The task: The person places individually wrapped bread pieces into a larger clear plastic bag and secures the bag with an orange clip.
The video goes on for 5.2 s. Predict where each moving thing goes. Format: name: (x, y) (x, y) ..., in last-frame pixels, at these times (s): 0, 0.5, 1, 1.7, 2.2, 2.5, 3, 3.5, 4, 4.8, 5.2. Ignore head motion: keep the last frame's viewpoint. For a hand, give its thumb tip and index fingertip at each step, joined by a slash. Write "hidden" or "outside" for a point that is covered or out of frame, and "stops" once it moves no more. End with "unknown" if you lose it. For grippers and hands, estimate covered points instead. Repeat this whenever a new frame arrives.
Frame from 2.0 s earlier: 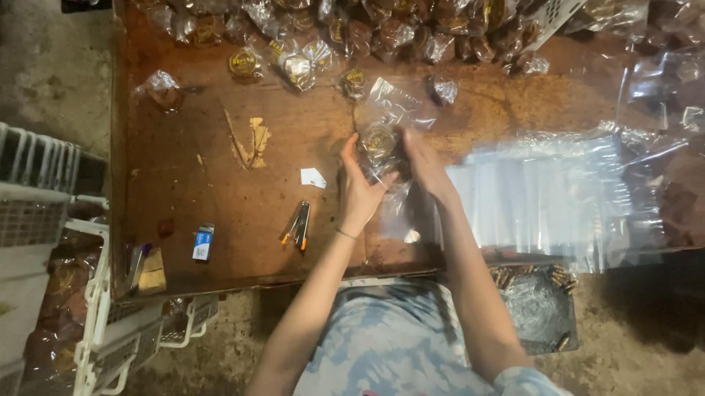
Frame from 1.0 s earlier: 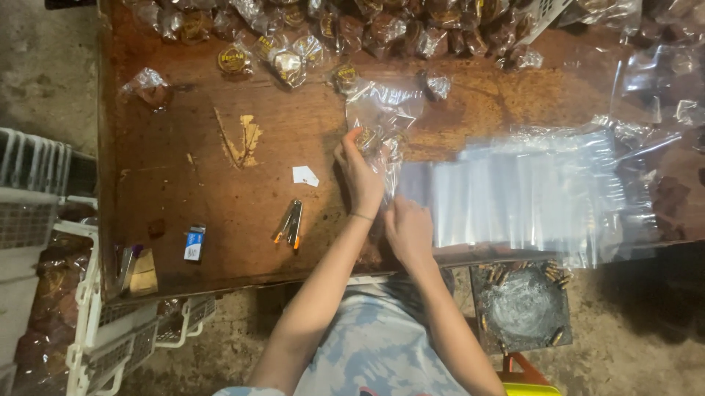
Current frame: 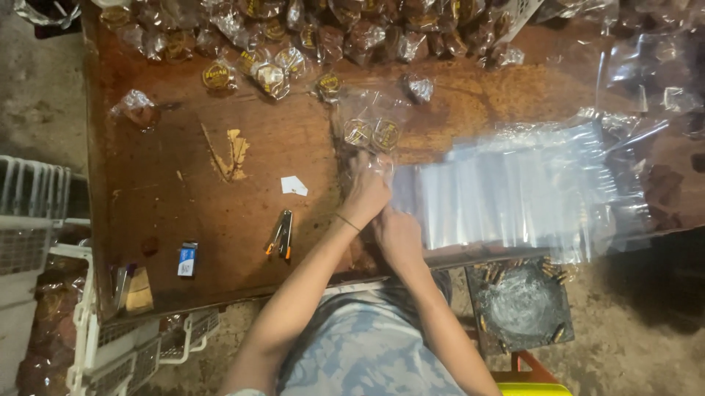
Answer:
clear plastic bag: (372, 148) (370, 149) (372, 153) (371, 150) (370, 153) (368, 153) (363, 150) (366, 145) (359, 151) (354, 160) (352, 166)
wrapped bread with gold label: (358, 132) (360, 109) (344, 117) stops
wrapped bread with gold label: (386, 134) (391, 114) (384, 121) stops
wrapped bread with gold label: (270, 78) (270, 78) (267, 78) (328, 92) (269, 121) (260, 167) (335, 214) (355, 212) (350, 152) hidden hidden
wrapped bread with gold label: (328, 86) (328, 86) (328, 86) (336, 95) (276, 128) (264, 169) (340, 215) hidden hidden hidden hidden
left hand: (385, 172)/(387, 163) (377, 172)/(386, 150) (271, 83)/(257, 71) (341, 106)/(336, 99) (269, 123)/(259, 105) (271, 176)/(275, 154) (350, 220)/(350, 196) (359, 179)/(366, 142) (360, 157)/(345, 155) (312, 161)/(330, 161) (267, 51)/(230, 54)
right hand: (378, 217)/(384, 216) (373, 222)/(383, 220) (381, 216)/(387, 210) (379, 219)/(377, 213) (368, 210)/(385, 176) (369, 201)/(374, 174) (363, 184)/(364, 186) (356, 198)/(360, 200) (346, 157)/(348, 152) (335, 140)/(331, 108) (334, 138)/(331, 106)

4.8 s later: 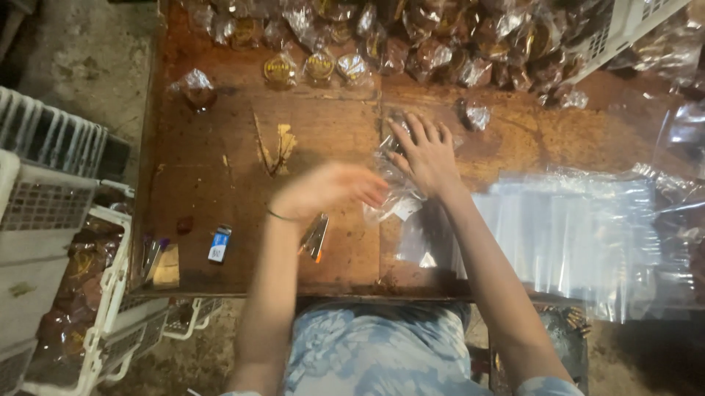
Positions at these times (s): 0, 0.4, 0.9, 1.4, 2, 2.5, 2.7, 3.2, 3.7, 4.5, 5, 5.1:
clear plastic bag: (402, 176) (400, 182) (401, 182) (401, 186) (401, 182) (404, 180) (405, 181) (415, 176) (418, 179) (416, 180) (414, 185) (411, 185)
wrapped bread with gold label: (278, 70) (287, 71) (311, 144) (335, 172) (315, 191) (327, 217) (365, 263) (401, 215) (412, 204) (400, 187) hidden hidden
left hand: (371, 174)/(387, 176) (334, 53)/(296, 49) (309, 134)/(296, 110) (354, 189)/(339, 169) (333, 192)/(319, 176) (334, 231)/(326, 199) (372, 262)/(380, 241) (407, 216)/(410, 207) (423, 202)/(410, 195) (413, 201)/(391, 170) (370, 211)/(392, 200) (301, 146)/(316, 143)
right hand: (388, 152)/(390, 120) (389, 151)/(390, 118) (388, 154)/(391, 124) (384, 225)/(397, 199) (381, 229)/(397, 208) (389, 222)/(387, 213) (386, 225)/(383, 223) (381, 236)/(379, 236) (393, 241)/(390, 253) (406, 164)/(411, 135) (403, 166)/(403, 139) (402, 167)/(403, 138)

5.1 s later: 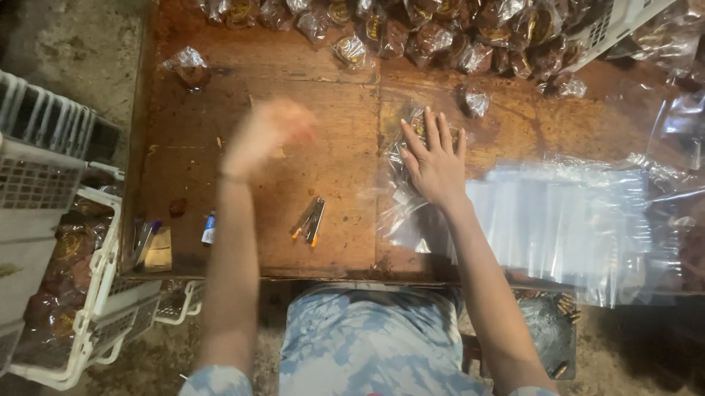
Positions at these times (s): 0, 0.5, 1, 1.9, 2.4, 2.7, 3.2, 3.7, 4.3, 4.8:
clear plastic bag: (410, 171) (410, 170) (412, 168) (422, 168) (420, 162) (415, 160) (413, 155) (418, 159) (412, 157) (406, 197)
wrapped bread with gold label: (433, 136) (433, 136) (433, 136) (433, 136) (433, 136) (438, 140) (427, 131) (433, 128) (449, 130) hidden
wrapped bread with gold label: (461, 147) (461, 147) (461, 147) (461, 147) (461, 147) (467, 148) (455, 137) (462, 138) (476, 142) hidden
wrapped brown bread: (191, 67) (283, 63) (352, 64) (376, 231) hidden hidden hidden (396, 158) (394, 157) hidden
wrapped bread with gold label: (350, 51) (350, 51) (359, 62) (377, 230) hidden hidden hidden (395, 158) (392, 156) hidden
left hand: (299, 127)/(315, 125) (292, 75)/(278, 41) (360, 72)/(350, 63) (378, 245)/(382, 223) (371, 198)/(365, 188) (376, 198)/(364, 213) (372, 209)/(366, 218) (413, 185)/(426, 179) (352, 187)/(355, 175) (391, 219)/(383, 166)
right hand: (401, 152)/(402, 124) (403, 149)/(403, 121) (405, 149)/(405, 120) (390, 215)/(386, 210) (380, 203)/(373, 171) (390, 181)/(372, 159) (388, 172)/(376, 151) (416, 220)/(422, 224) (415, 188)/(398, 162) (443, 182)/(419, 195)

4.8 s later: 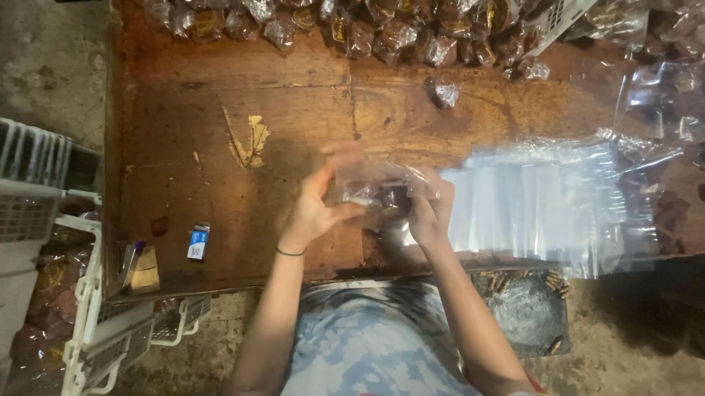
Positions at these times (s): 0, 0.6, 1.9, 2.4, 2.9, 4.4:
clear plastic bag: (383, 189) (382, 197) (397, 199) (401, 201) (388, 201) (391, 216)
left hand: (370, 212)/(357, 161) (380, 182)/(378, 182) (382, 205)/(388, 205) (394, 194)/(390, 195) (390, 201)/(392, 198) (392, 220)/(394, 205)
right hand: (417, 171)/(396, 186) (394, 185)/(403, 185) (401, 204)/(399, 206) (454, 190)/(477, 192) (382, 210)/(392, 201) (406, 199)/(408, 225)

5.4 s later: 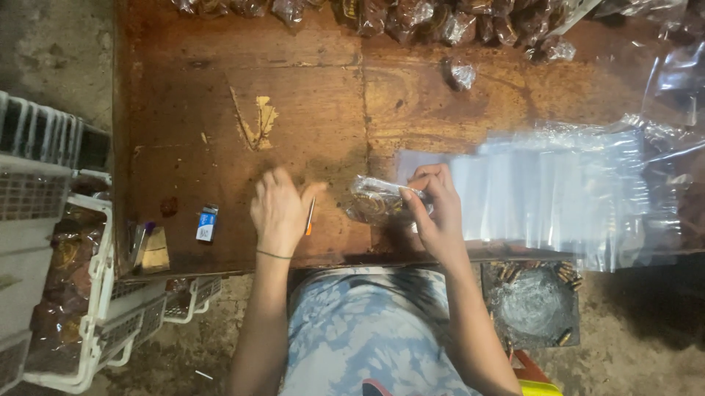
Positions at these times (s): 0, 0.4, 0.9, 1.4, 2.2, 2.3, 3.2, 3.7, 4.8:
clear plastic bag: (380, 198) (366, 207) (360, 211) (363, 212) (366, 215) (366, 215) hidden hidden hidden
metal stapler with orange tips: (306, 213) (320, 170) (323, 190) (330, 194) (339, 194) (334, 194) (303, 208) (302, 193) (311, 208)
left hand: (329, 187)/(293, 185) (301, 160)/(298, 161) (293, 159)/(317, 159) (330, 164)/(337, 191) (327, 167)/(346, 190) (321, 165)/(343, 194) (282, 178)/(299, 202) (321, 181)/(306, 193) (403, 209)/(405, 181)
right hand: (403, 190)/(406, 198) (381, 207)/(386, 209) (368, 212)/(373, 213) (362, 219)/(366, 216) (376, 229)/(373, 213) (378, 234)/(375, 212) outside (390, 218)/(409, 196) (459, 216)/(465, 216)

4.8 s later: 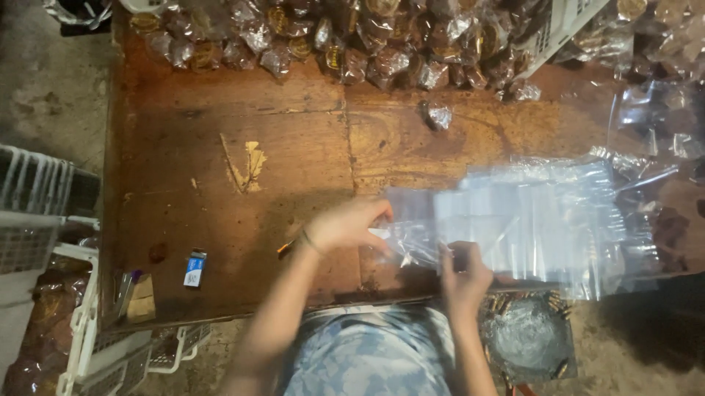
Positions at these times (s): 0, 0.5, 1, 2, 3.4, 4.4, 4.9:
clear plastic bag: (416, 229) (416, 237) (415, 230) (414, 240) (410, 214) (412, 215) (422, 212)
bunch of wrapped breads: (352, 22) (352, 22) outside (298, 138) (280, 144) stops
wrapped bread with gold label: hidden hidden hidden hidden (323, 198) (384, 245) (397, 226)
right hand: (442, 248)/(448, 248) (435, 254)/(435, 245) (438, 251)/(434, 238) (441, 257)/(437, 247) (415, 218)/(410, 209) (398, 231)/(420, 253) (386, 252)/(380, 243)

